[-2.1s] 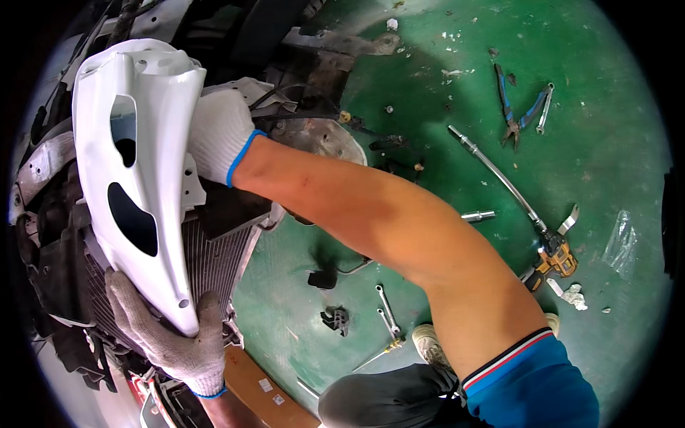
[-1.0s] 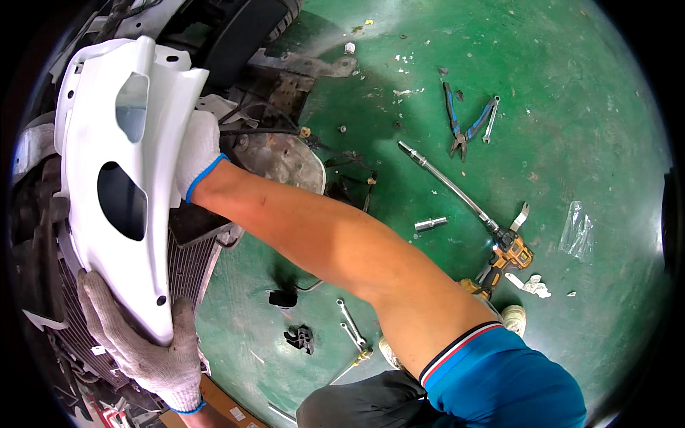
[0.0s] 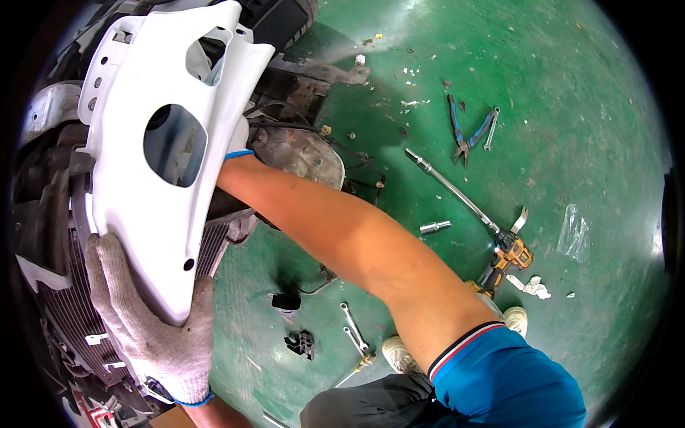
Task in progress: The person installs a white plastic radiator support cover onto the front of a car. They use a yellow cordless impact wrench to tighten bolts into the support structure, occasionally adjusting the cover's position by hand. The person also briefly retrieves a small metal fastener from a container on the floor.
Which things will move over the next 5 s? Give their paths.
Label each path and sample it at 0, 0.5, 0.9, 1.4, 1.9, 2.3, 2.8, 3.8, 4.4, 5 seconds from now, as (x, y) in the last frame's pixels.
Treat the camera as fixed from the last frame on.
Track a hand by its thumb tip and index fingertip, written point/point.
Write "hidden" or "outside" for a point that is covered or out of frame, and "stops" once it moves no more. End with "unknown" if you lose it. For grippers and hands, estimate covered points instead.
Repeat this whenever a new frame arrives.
small metal bolt: hidden hidden (311, 158) (358, 166) (404, 222) (431, 270) (428, 278) (401, 284) (380, 279) (336, 276)
left hand: (190, 282)/(106, 234) (192, 282)/(105, 236) (189, 277)/(105, 231) (183, 283)/(104, 233) (276, 318)/(198, 304) (422, 292)/(418, 258) (415, 295)/(401, 259) (391, 294)/(386, 273) (362, 284)/(359, 262) (323, 285)/(320, 259)
right hand: (187, 113)/(181, 111) (179, 128)/(184, 125) (326, 171)/(320, 162) (367, 184)/(359, 171) (420, 226)/(399, 231) (440, 258)/(428, 282) (442, 261)/(430, 290) (419, 295)/(410, 281) (402, 290)/(394, 271) (353, 283)/(348, 269)

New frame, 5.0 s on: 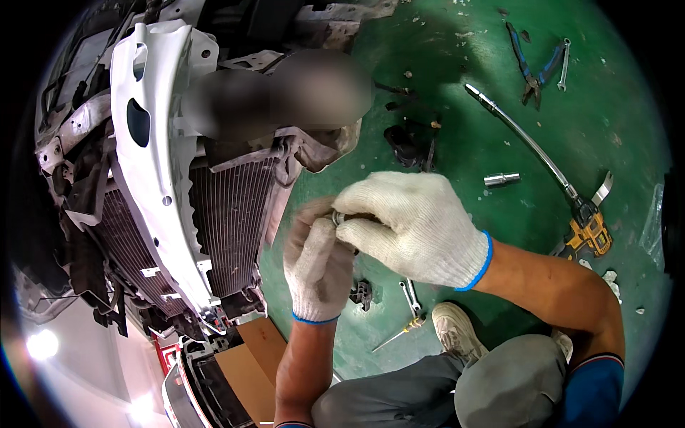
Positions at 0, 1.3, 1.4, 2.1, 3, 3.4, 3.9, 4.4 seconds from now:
small metal bolt: (338, 218) (381, 220) (374, 218) (212, 50) hidden hidden hidden hidden
left hand: (324, 227)/(330, 199) (366, 227)/(370, 199) (358, 228)/(359, 200) (210, 258)/(150, 247) (220, 256)/(161, 238) (221, 256)/(161, 236) (221, 254)/(164, 236) (210, 263)/(157, 243)
right hand: (352, 228)/(350, 211) (398, 232)/(396, 213) (391, 229)/(391, 210) (215, 55)/(224, 48) (219, 48)/(217, 43) (230, 52)/(229, 37) (227, 55)/(223, 35) (220, 56)/(219, 46)

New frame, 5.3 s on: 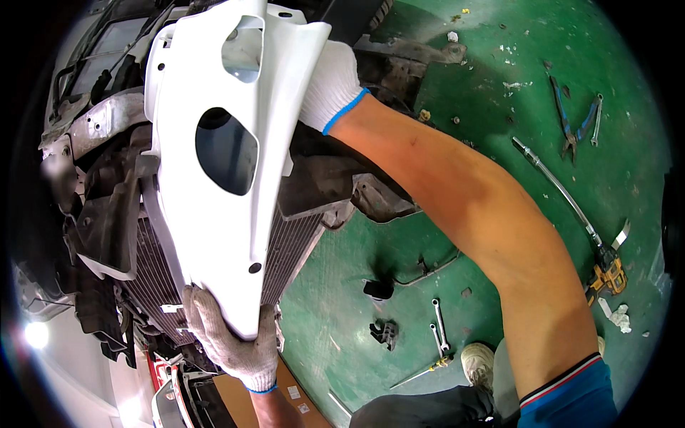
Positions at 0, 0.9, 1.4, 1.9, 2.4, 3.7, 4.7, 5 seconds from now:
yellow cordless impact wrench with extension bar: (609, 273) (609, 273) (609, 273) (610, 272) (598, 363) (460, 379) (473, 363) (475, 363)
left hand: (259, 310)/(196, 290) (245, 303)/(185, 288) (318, 353)/(259, 350) (540, 194)/(528, 192) (535, 183)/(537, 178) (308, 111)/(328, 110) (305, 111)/(320, 130) (306, 112)/(326, 128)
right hand: (286, 68)/(287, 66) (513, 180)/(505, 146) (596, 302)/(596, 297) (587, 289)/(583, 281) (559, 332)/(561, 307) (514, 318)/(517, 272) (504, 314)/(523, 278) (505, 307)/(524, 276)

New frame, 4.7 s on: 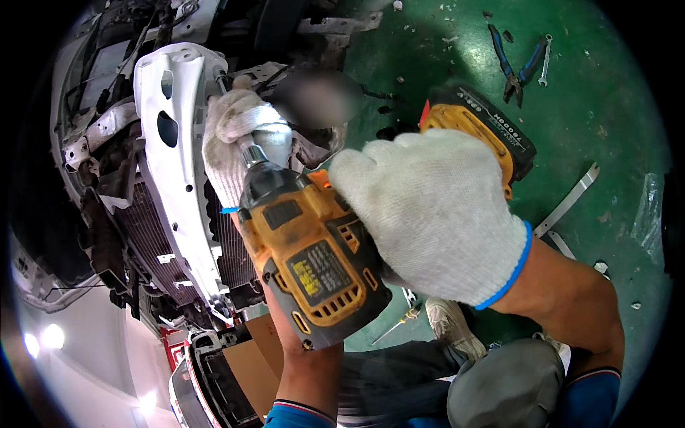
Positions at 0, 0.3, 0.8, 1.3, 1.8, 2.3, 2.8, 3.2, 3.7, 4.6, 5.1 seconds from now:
yellow cordless impact wrench with extension bar: (305, 248) (307, 249) (294, 252) (298, 252) (293, 246) (291, 239) (285, 204) (381, 257) (478, 279) hidden hidden
left hand: (212, 101)/(217, 110) (212, 102)/(217, 109) (230, 138)/(243, 151) (264, 218)/(288, 243) (209, 125)/(215, 139) (213, 115)/(216, 124) (217, 94)/(218, 113) (265, 96)/(281, 101) (232, 65)/(283, 16) (302, 231)/(417, 104) (39, 191)/(39, 129)
right hand: (372, 225)/(360, 183) (365, 216)/(359, 181) (362, 222)/(339, 173) (366, 227)/(349, 181) (347, 221)/(344, 196) (361, 219)/(359, 191) (357, 201)/(354, 161) (412, 245)/(402, 196) (471, 276)/(467, 183) (531, 320)/(559, 290) (605, 402)/(614, 314)

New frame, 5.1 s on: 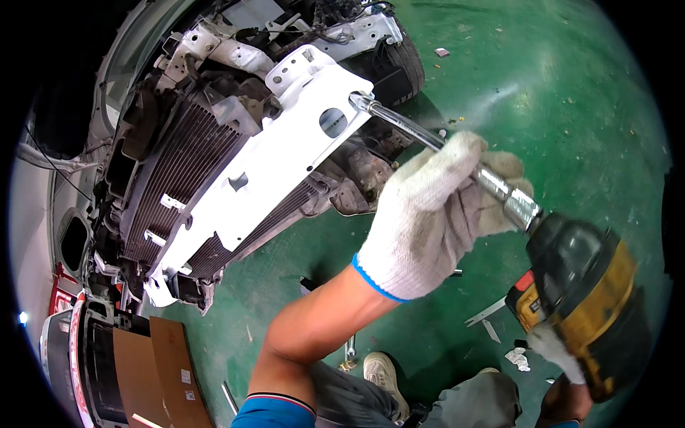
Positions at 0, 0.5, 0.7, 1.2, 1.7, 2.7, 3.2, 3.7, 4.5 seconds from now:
yellow cordless impact wrench with extension bar: (583, 294) (562, 320) (534, 325) (511, 335) (447, 331) (426, 313) (403, 227) (398, 219) (394, 208)
left hand: (470, 128)/(503, 145) (426, 98)/(439, 101) (426, 109)/(432, 111) (426, 114)/(433, 112) (400, 105)/(406, 112) (377, 105)/(402, 100) (372, 101)/(394, 105) (378, 104)/(394, 101) (379, 96)/(400, 96)
right hand: (554, 275)/(546, 250) (523, 302)/(522, 280) (495, 311)/(494, 290) (482, 315)/(485, 277) (454, 334)/(469, 272) (460, 296)/(474, 263) (446, 235)/(455, 197) (439, 224)/(453, 186) (408, 233)/(432, 197)

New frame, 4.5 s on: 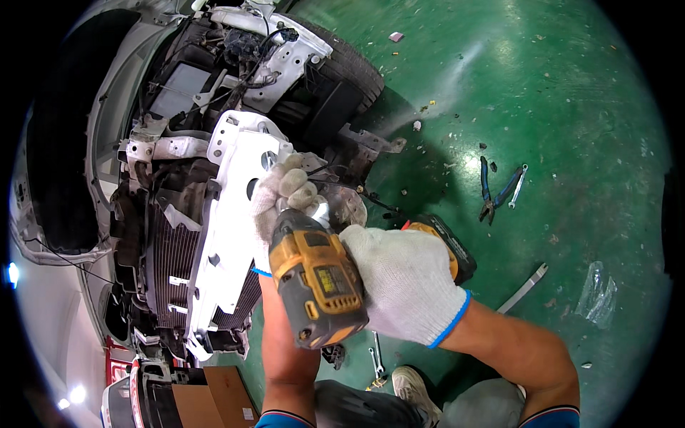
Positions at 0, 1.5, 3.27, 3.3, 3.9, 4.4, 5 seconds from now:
yellow cordless impact wrench with extension bar: (316, 276) (322, 276) (405, 385) (416, 387) (494, 398) (493, 374) (514, 344)
left hand: (276, 167)/(299, 156) (269, 165)/(293, 157) (300, 215)/(330, 216) (306, 221)/(339, 218) (414, 321)/(440, 304) (437, 310)/(451, 307) (508, 292)/(504, 299)
right hand: (336, 295)/(352, 252) (340, 292)/(352, 244) (418, 376)/(428, 327) (424, 379)/(434, 329) (473, 367)/(476, 347) (469, 372)/(469, 352) (499, 346)/(493, 336)

